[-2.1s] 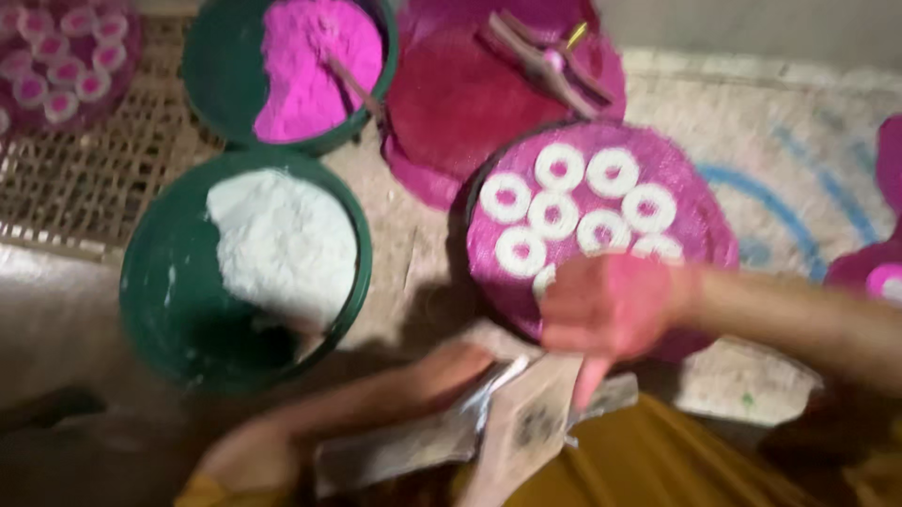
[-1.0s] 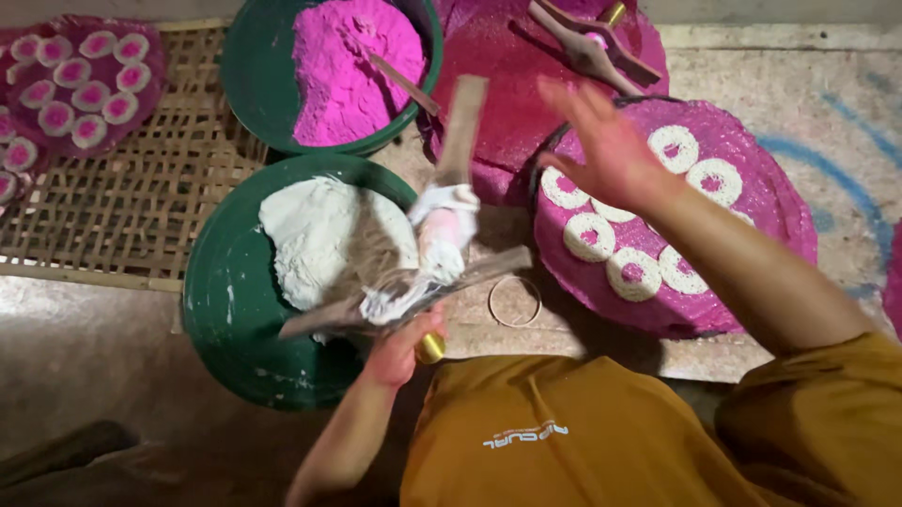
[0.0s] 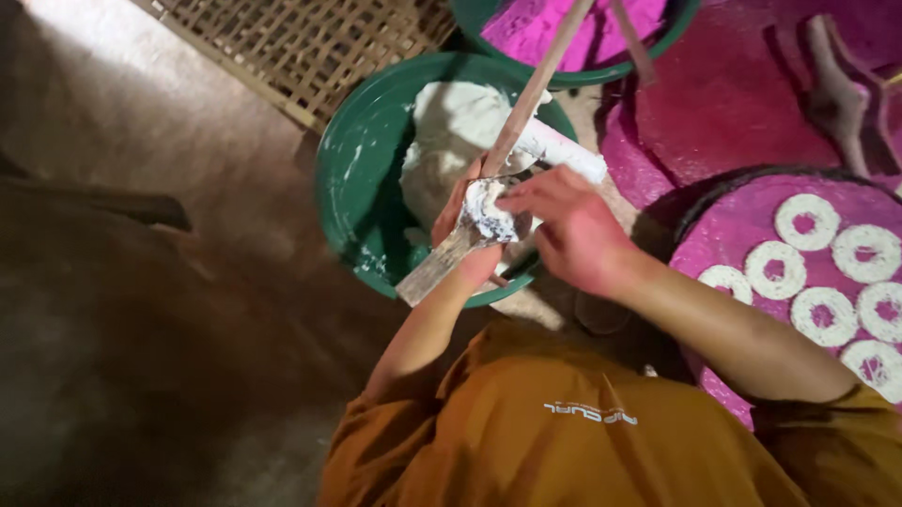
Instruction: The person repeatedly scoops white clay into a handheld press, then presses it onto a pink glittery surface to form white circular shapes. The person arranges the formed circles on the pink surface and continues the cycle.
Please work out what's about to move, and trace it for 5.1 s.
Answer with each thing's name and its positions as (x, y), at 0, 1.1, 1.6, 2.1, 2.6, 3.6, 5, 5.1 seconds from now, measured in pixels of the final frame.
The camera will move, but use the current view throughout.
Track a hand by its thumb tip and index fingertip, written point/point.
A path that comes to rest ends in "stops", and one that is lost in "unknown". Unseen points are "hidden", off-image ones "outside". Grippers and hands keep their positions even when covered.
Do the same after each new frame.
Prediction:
wooden hand press with white dough: (493, 204) (400, 252) (415, 186) (439, 162) (424, 155) (437, 171) (477, 184) (479, 197)
wooden spatula with white dough: (495, 279) (520, 135) (540, 145) (524, 169) (513, 177) (501, 174) (533, 177) (524, 183)
left hand: (506, 195)/(486, 153) (402, 303)/(403, 257) (440, 226)/(446, 198) (471, 189)/(466, 178) (451, 186)/(450, 179) (447, 173)/(412, 133) (489, 189)/(455, 133) (506, 208)/(484, 151)
right hand: (544, 229)/(503, 206) (634, 148)/(564, 116) (574, 168)/(546, 132) (547, 191)/(533, 154) (549, 199)/(525, 168) (560, 218)/(528, 177) (573, 186)/(559, 179) (544, 214)/(527, 190)

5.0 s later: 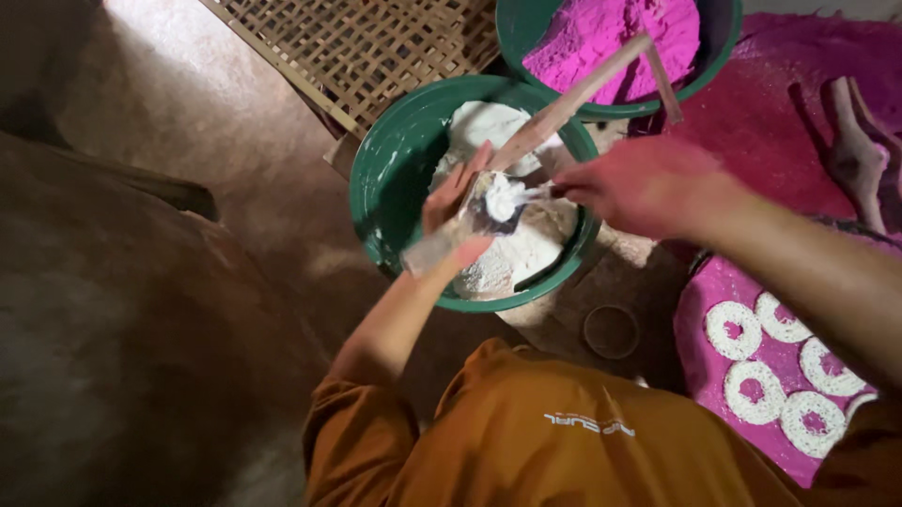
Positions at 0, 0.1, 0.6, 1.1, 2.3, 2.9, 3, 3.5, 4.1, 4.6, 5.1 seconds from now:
wooden hand press with white dough: (490, 197) (491, 210) (454, 180) (457, 175) (597, 283) (692, 313) (723, 326) outside outside outside outside
wooden spatula with white dough: (543, 192) (534, 196) (498, 214) (497, 219) hidden (473, 252) stops
thin ring mold: (610, 331) (610, 331) (610, 331) (610, 331) hidden hidden hidden (600, 303) (586, 173) (734, 256) (739, 264)
left hand: (501, 204)/(475, 148) (515, 223)/(500, 167) (466, 176)/(428, 140) (471, 182)/(422, 124) (573, 326)/(590, 253) (706, 349)/(736, 301) (705, 336)/(732, 288) (605, 286)/(615, 270) (581, 201)/(580, 201) (693, 277)/(709, 282) (761, 236)/(770, 207)
right hand: (579, 206)/(568, 199) (550, 229)/(537, 206) (539, 254)/(504, 207) (546, 252)/(524, 221) (747, 218)/(689, 145) (774, 357)/(849, 297) (806, 384)/(835, 308) outside outside outside outside/(862, 438)

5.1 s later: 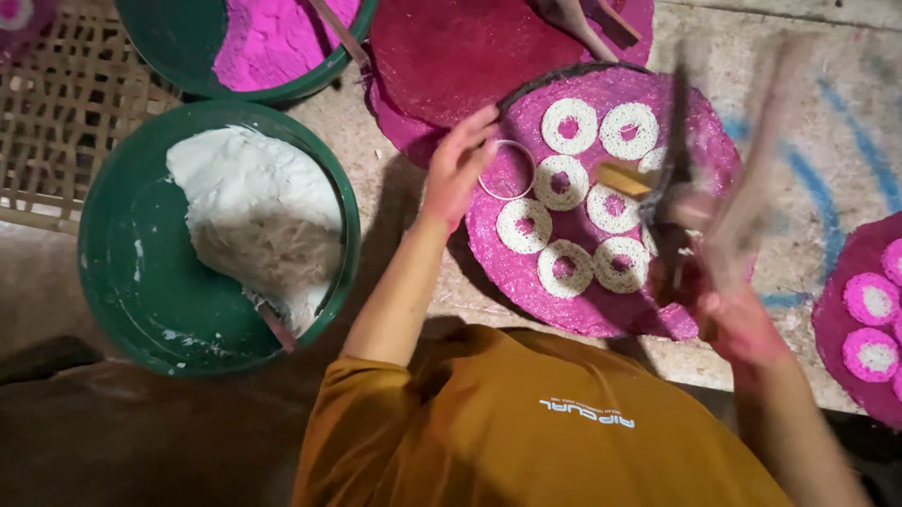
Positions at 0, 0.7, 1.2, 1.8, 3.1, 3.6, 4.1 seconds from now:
wooden hand press with white dough: (676, 204) (537, 144) (531, 140) (517, 149) (438, 18) stops
wooden hand press with pink dough: (578, 17) (578, 17) (578, 17) (578, 17) (578, 17) outside (503, 113)
thin ring mold: (505, 169) (505, 169) (505, 169) (505, 169) (423, 256) (403, 249) (403, 249)
left hand: (495, 143)/(493, 107) (392, 75)/(421, 72) (416, 88)/(434, 80) (402, 82)/(428, 80) (443, 283)/(403, 221) (441, 258)/(401, 201) (365, 47)/(438, 55)
right hand: (693, 296)/(662, 261) (595, 146)/(591, 199) (580, 145)/(597, 191) (576, 161)/(587, 205) (474, 37)/outside (561, 23)/outside (586, 128)/(569, 185)

